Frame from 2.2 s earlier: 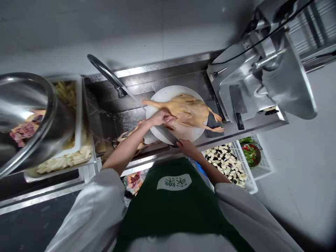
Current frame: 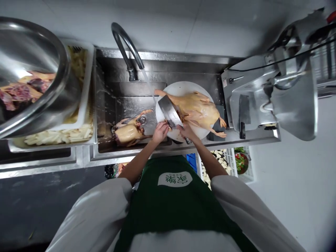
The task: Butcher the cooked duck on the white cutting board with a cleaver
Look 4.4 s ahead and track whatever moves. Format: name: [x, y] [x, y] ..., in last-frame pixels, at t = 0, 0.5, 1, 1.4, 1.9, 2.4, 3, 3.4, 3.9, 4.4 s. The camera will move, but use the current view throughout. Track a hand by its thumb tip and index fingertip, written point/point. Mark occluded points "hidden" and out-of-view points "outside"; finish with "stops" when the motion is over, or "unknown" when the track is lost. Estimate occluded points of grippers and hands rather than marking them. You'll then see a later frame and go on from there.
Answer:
steel cleaver with metal handle: [172, 114] [201, 111] [181, 131] [177, 130] [203, 136] [246, 119] [270, 118] [280, 119] [284, 118] [275, 116]
small cut duck pieces: [168, 124] [174, 122] [171, 126] [167, 124] [170, 123] [180, 123] [184, 132] [183, 130] [184, 128] [182, 127]
left hand: [169, 127]/[171, 126] [173, 127]/[172, 124] [168, 128]/[169, 127] [169, 127]/[170, 126] [170, 121]/[171, 120] [184, 120]/[183, 115] [189, 138]/[188, 131] [185, 127]/[186, 126] [185, 133]/[188, 129] [183, 127]/[186, 129]
right hand: [175, 124]/[177, 127] [201, 128]/[197, 131] [193, 149]/[192, 151] [186, 146]/[186, 147] [209, 151]/[209, 157] [243, 147]/[231, 148] [257, 147]/[243, 146] [265, 150]/[248, 146] [267, 151]/[253, 149] [260, 146]/[247, 145]

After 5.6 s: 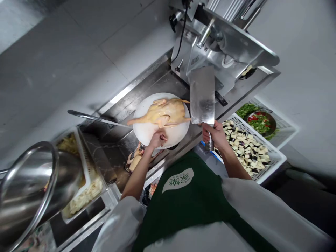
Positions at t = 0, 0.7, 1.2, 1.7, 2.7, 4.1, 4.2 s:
steel cleaver with metal handle: [203, 98] [178, 121] [162, 135] [153, 140] [134, 131] [190, 129] [191, 130]
whole yellow duck with feet: [165, 113] [165, 113] [165, 113] [165, 113] [165, 113] [150, 108] [148, 110]
small cut duck pieces: [162, 137] [26, 180] [33, 194] [33, 194] [33, 194] hidden hidden
left hand: [167, 141]/[165, 138] [35, 168]/[23, 172] [19, 179]/[17, 182] [28, 182]/[21, 183] [91, 153]/[93, 150] [147, 123]/[148, 124] [146, 126]/[145, 125]
right hand: [202, 124]/[203, 125] [183, 139]/[193, 141] [170, 150]/[180, 153] [160, 149]/[169, 150] [144, 134]/[146, 135] [205, 140]/[207, 142] [205, 140]/[207, 142]

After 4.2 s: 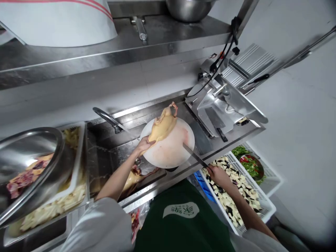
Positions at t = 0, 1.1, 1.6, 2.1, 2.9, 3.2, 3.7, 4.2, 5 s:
steel cleaver with metal handle: [195, 155] [212, 160] [220, 158] [201, 143] [195, 154] [196, 155] [197, 153] [193, 148] [191, 152]
whole yellow duck with feet: [163, 127] [173, 141] [175, 140] [188, 137] [193, 136] [195, 136] [193, 135] [191, 138] [193, 132]
left hand: [157, 141]/[155, 140] [174, 134]/[168, 130] [177, 121]/[173, 125] [174, 127]/[173, 130] unknown
right hand: [208, 168]/[208, 171] [219, 177]/[218, 181] [223, 175]/[220, 179] [206, 157]/[206, 160] [202, 165]/[204, 169] [204, 165]/[206, 169] [202, 160]/[205, 163] [196, 155]/[199, 159] [192, 160]/[195, 163]

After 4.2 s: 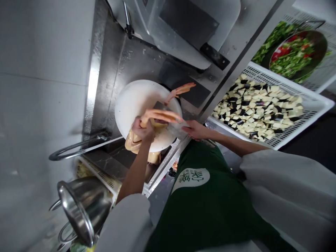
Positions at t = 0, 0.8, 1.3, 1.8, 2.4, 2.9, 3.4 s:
steel cleaver with metal handle: [173, 122] [174, 130] [170, 135] [170, 126] [176, 128] [173, 127] [168, 128]
whole yellow duck with feet: [150, 131] [146, 125] [145, 123] [147, 123] [149, 122] [147, 118] [145, 120]
left hand: [148, 120]/[147, 124] [138, 102]/[137, 114] [138, 98]/[139, 106] unknown
right hand: [181, 130]/[188, 131] [178, 141]/[183, 143] [172, 144]/[177, 147] [172, 132]/[177, 133] [177, 131]/[188, 129] [179, 134]/[188, 134] [168, 133]/[177, 133]

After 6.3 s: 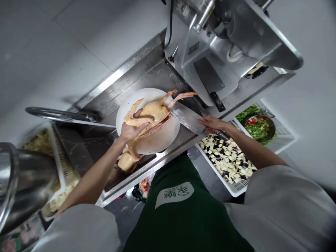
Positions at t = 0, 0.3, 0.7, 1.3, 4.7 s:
steel cleaver with metal handle: [188, 118] [184, 115] [186, 119] [179, 126] [165, 128]
left hand: [148, 124]/[143, 111] [146, 120]/[141, 110] [144, 119]/[141, 111] [141, 117]/[140, 111] [141, 121]/[141, 119]
right hand: [195, 121]/[202, 124] [192, 120]/[200, 121] [190, 123]/[198, 123] [181, 128]/[189, 130] [162, 130]/[172, 132]

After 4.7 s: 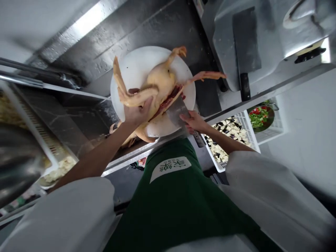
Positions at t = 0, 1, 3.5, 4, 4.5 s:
steel cleaver with metal handle: [178, 112] [178, 119] [195, 134] [170, 95] [131, 98]
whole yellow duck with feet: [159, 91] [152, 91] [140, 99] [136, 102] hidden
left hand: [151, 100]/[148, 95] [145, 105]/[143, 98] [146, 65]/[143, 67] [111, 73]/[119, 80] unknown
right hand: [177, 116]/[185, 118] [183, 130]/[190, 132] [187, 146]/[194, 148] [173, 115]/[177, 116] [147, 110]/[150, 111]

